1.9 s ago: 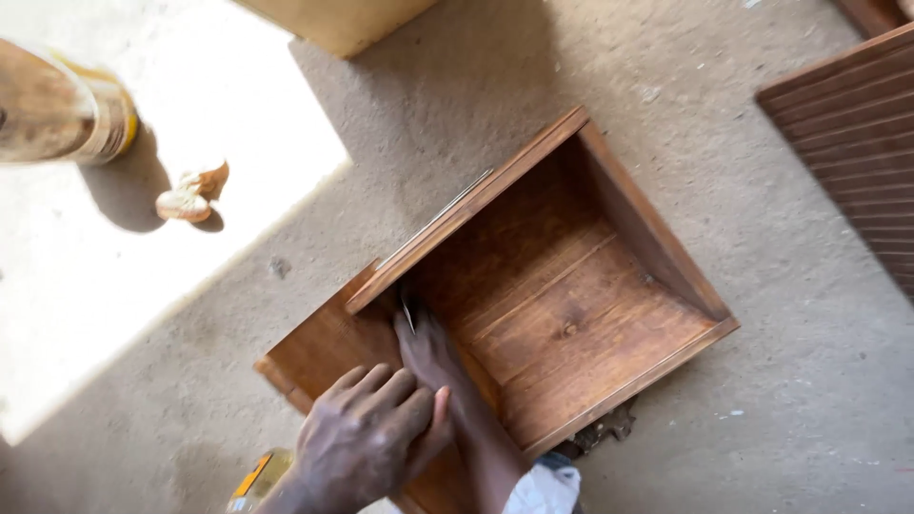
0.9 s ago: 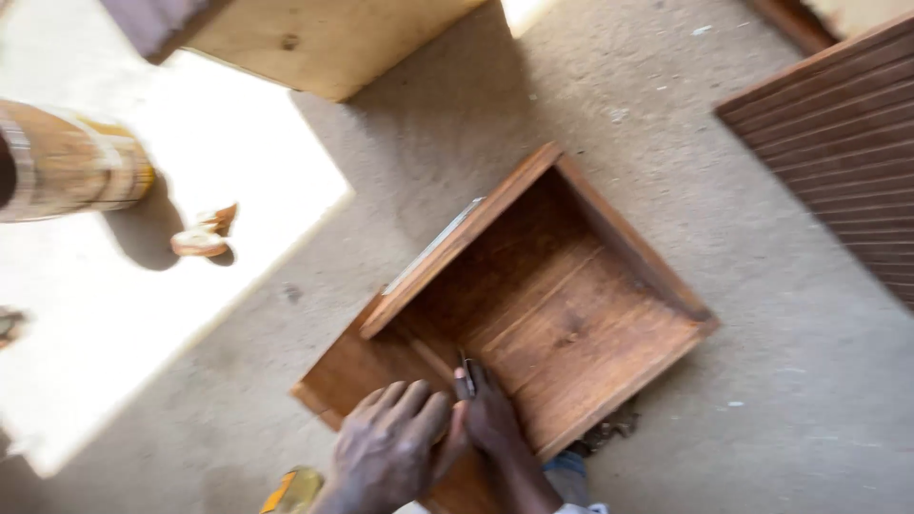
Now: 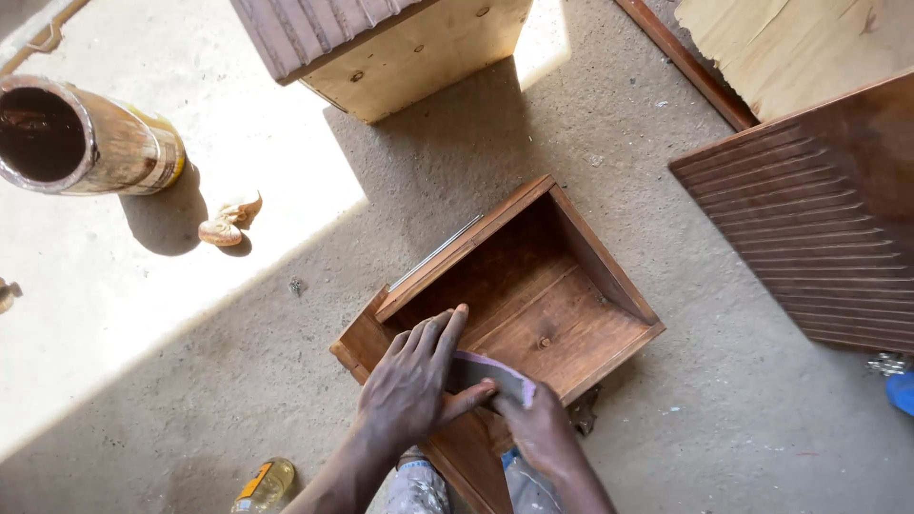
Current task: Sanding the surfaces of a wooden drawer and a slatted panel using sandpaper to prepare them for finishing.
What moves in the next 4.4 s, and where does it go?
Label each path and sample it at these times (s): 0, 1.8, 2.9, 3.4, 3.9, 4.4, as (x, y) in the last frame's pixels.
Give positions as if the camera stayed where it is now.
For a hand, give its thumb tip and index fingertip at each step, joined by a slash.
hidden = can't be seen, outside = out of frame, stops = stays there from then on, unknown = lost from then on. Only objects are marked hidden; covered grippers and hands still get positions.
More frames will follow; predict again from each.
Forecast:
wooden drawer with slatted front: (497, 326) (381, 382) (498, 329) (484, 319) (476, 320) (472, 318)
folded grey sandpaper with purple edge: (488, 380) outside (370, 327) (450, 333) (490, 368) (471, 348)
left hand: (492, 388)/(464, 312) outside (359, 375)/(386, 330) (400, 382)/(472, 387) (435, 396)/(515, 416) (437, 409)/(502, 395)
right hand: (493, 394)/(493, 398) (552, 353)/(532, 356) (629, 387)/(592, 381) (620, 391)/(590, 386) (624, 383)/(597, 376) (626, 380)/(591, 379)

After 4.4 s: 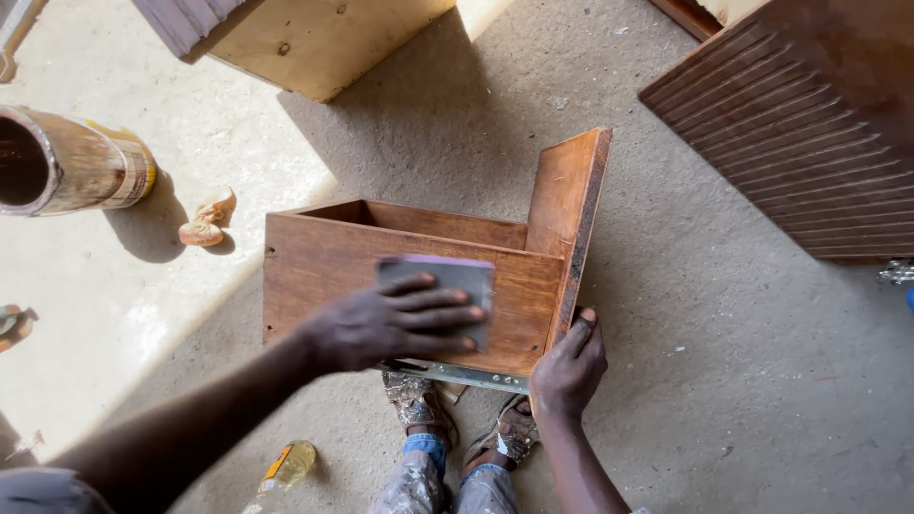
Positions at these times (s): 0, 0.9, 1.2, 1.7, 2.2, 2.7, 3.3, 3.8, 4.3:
wooden drawer with slatted front: (440, 276) (444, 277) (436, 275) (448, 272) (458, 281) (463, 283) (418, 290) (405, 292) (422, 286)
folded grey sandpaper with purple edge: (436, 303) (485, 249) (504, 292) (516, 304) (297, 258) (250, 263) (256, 311) (289, 343) (272, 311)
left hand: (409, 367)/(469, 345) (493, 317)/(533, 264) (533, 321)/(544, 267) (538, 359)/(561, 299) (363, 283)/(344, 235) (329, 273)/(291, 231) (303, 344)/(282, 294) (330, 392)/(312, 340) (317, 360)/(296, 307)
right hand: (599, 316)/(569, 321) (596, 321)/(571, 319) (593, 323)/(571, 317) (586, 330)/(572, 306) (591, 336)/(572, 319) (596, 335)/(581, 321) (436, 351)/(459, 295) (367, 317)/(388, 248) (380, 314)/(397, 253)

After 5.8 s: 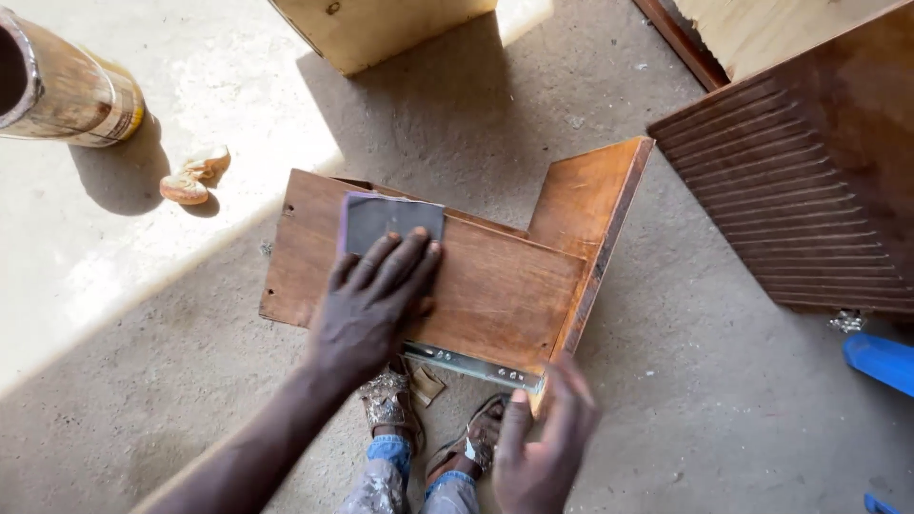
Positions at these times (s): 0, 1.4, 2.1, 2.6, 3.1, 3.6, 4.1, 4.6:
wooden drawer with slatted front: (457, 271) (469, 287) (335, 256) (372, 343) (520, 376) (480, 362) (461, 300) (459, 291)
folded grey sandpaper with purple edge: (391, 238) (302, 228) (110, 265) (238, 191) (517, 193) (485, 186) (389, 288) (456, 304)
left hand: (439, 310)/(449, 257) (359, 278)/(306, 215) (108, 305)/(103, 264) (177, 243)/(206, 182) (474, 207)/(492, 205) (450, 197)/(458, 192) (376, 340)/(398, 293) (501, 337)/(505, 292)
right hand: (525, 399)/(554, 372) (561, 308)/(566, 339) (457, 306)/(507, 283) unknown

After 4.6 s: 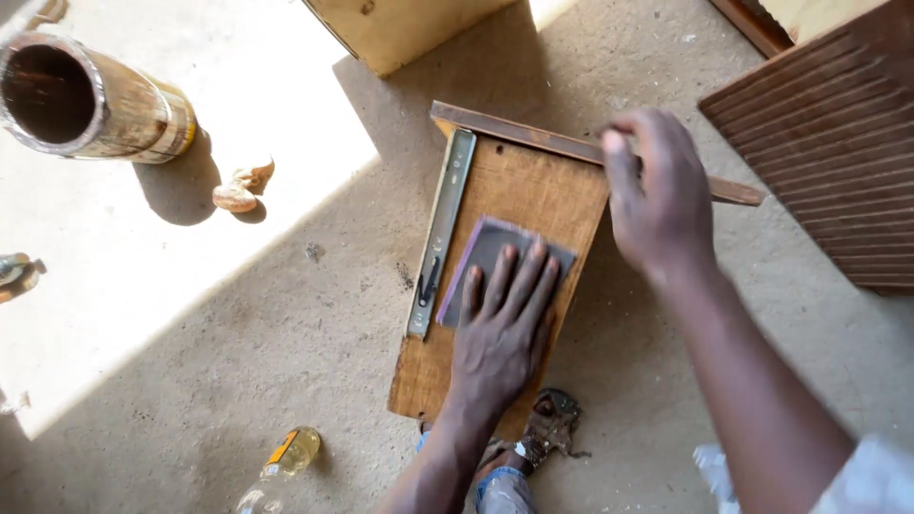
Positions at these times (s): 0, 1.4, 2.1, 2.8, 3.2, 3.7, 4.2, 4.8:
wooden drawer with slatted front: (507, 264) (507, 248) (500, 258) (504, 246) (508, 252) (504, 251) (508, 246) (485, 249)
folded grey sandpaper with purple edge: (504, 278) (527, 217) (525, 180) (458, 339) (481, 317) (475, 372) (489, 335) (417, 380)
left hand: (552, 312)/(556, 264) (579, 258)/(567, 200) (563, 225)/(532, 154) (557, 344)/(536, 280) (576, 308)/(544, 254) (563, 358)/(541, 306) (541, 343)/(545, 304) (462, 410)/(449, 367)
right hand: (615, 139)/(613, 133) (555, 110)/(564, 125) (553, 116)/(563, 129) (553, 115)/(567, 122) (556, 112)/(576, 131) (553, 117)/(582, 124) (556, 110)/(580, 115) (451, 233)/(485, 153)

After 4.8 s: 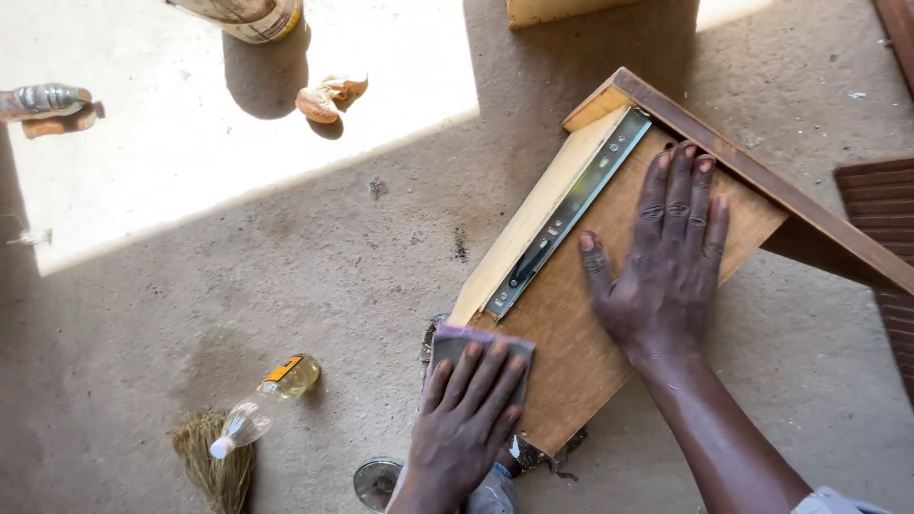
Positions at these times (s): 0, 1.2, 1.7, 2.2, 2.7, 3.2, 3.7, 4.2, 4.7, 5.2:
wooden drawer with slatted front: (621, 264) (635, 272) (624, 279) (631, 273) (625, 271) (612, 286) stops
folded grey sandpaper with purple edge: (478, 371) (623, 216) (695, 231) (624, 285) (585, 362) (545, 407) (517, 389) (512, 398) (515, 392) (465, 311)
left hand: (515, 417)/(519, 370) (693, 251)/(682, 184) (737, 272)/(778, 218) (683, 346)/(681, 276) (636, 402)/(657, 347) (612, 436)/(614, 379) (575, 421)/(575, 361) (570, 454)/(564, 383) (554, 459)/(563, 393) (474, 318)/(460, 309)
right hand: (587, 234)/(667, 161) (759, 279)/(790, 231) (826, 174)/(766, 167) (847, 172)/(765, 164) (792, 186)/(755, 165) (780, 194)/(761, 172) (774, 188)/(762, 166) (782, 188)/(758, 163) (776, 214)/(762, 169) (728, 408)/(749, 291)

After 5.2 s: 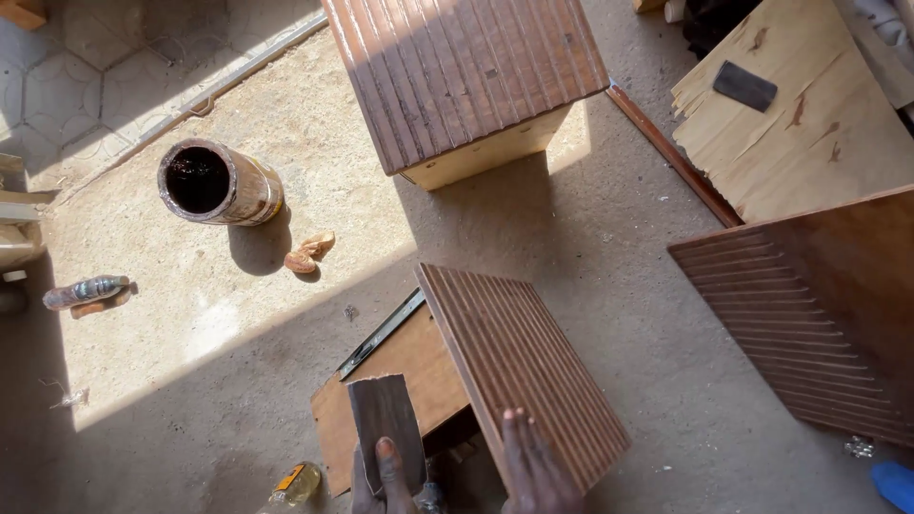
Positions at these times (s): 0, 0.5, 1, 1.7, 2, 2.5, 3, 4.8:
wooden drawer with slatted front: (471, 393) (380, 453) (464, 417) (439, 395) (452, 380) (452, 382) (492, 424) (446, 381)
folded grey sandpaper with purple edge: (386, 428) (246, 494) (315, 408) (359, 400) (386, 372) (387, 409) hidden hidden
left hand: (387, 433)/(386, 426) (285, 505)/(278, 512) (324, 423)/(338, 433) (363, 428)/(358, 372) (389, 414)/(371, 361) (404, 452)/(376, 403) (409, 504)/outside outside
right hand: (547, 456)/(534, 387) (480, 383)/(497, 399) (583, 444)/(568, 472) (403, 309)/(417, 295) (402, 305)/(419, 295) (405, 301)/(422, 294) (451, 315)/(477, 319) (405, 349)/(433, 296)

